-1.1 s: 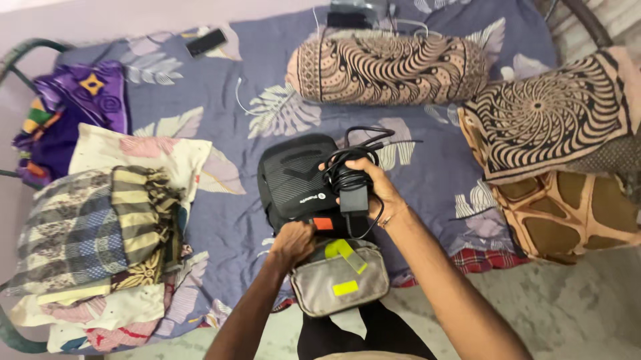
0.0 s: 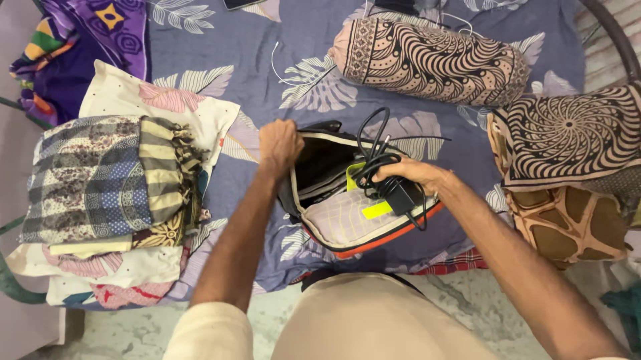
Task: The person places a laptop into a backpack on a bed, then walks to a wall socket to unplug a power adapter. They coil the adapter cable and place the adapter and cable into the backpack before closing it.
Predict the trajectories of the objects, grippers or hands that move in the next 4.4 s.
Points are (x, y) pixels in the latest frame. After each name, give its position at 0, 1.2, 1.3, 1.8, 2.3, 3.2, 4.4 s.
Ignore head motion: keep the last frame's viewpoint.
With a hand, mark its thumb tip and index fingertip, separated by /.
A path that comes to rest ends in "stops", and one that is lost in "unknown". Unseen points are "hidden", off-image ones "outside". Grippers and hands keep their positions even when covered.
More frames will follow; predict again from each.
black backpack with orange trim: (351, 190) (352, 206) (356, 205) (365, 204) (361, 206) (363, 208) (352, 210)
black power adapter with coiled cable: (389, 180) (371, 204) (374, 208) (411, 173) (385, 200) (331, 195) hidden
left hand: (298, 133)/(292, 133) (303, 178)/(306, 171) (308, 175)/(313, 164) (338, 184)/(334, 177) (336, 179)/(334, 171) (333, 158)/(333, 155) (339, 175)/(331, 164)
right hand: (377, 178)/(370, 169) (358, 210)/(360, 199) (362, 214)/(363, 208) (415, 187)/(411, 168) (388, 208)/(389, 195) (334, 177)/(328, 184) (336, 150)/(334, 159)

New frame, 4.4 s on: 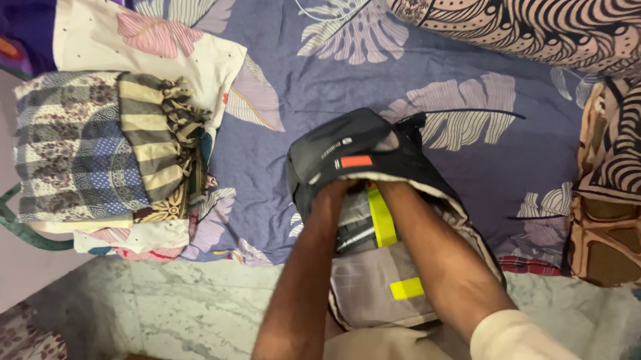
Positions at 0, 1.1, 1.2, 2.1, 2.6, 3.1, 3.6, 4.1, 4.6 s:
black backpack with orange trim: (373, 205) (383, 204) (378, 197) (372, 185) (373, 185) (379, 200) (384, 198) (361, 171) (358, 179)
left hand: (364, 161)/(356, 141) (345, 127)/(338, 108) (346, 131)/(340, 110) (320, 94)/(333, 104) (324, 103)/(341, 110) (304, 191)/(275, 152) (282, 177)/(291, 158) (296, 204)/(305, 174) (317, 232)/(313, 225)
right hand: (365, 126)/(362, 132) (337, 147)/(350, 131) (345, 166)/(349, 141) (371, 191)/(367, 180) (365, 184)/(366, 173) (415, 167)/(435, 129) (456, 149)/(450, 132) (435, 196)/(441, 167) (400, 223)/(400, 216)

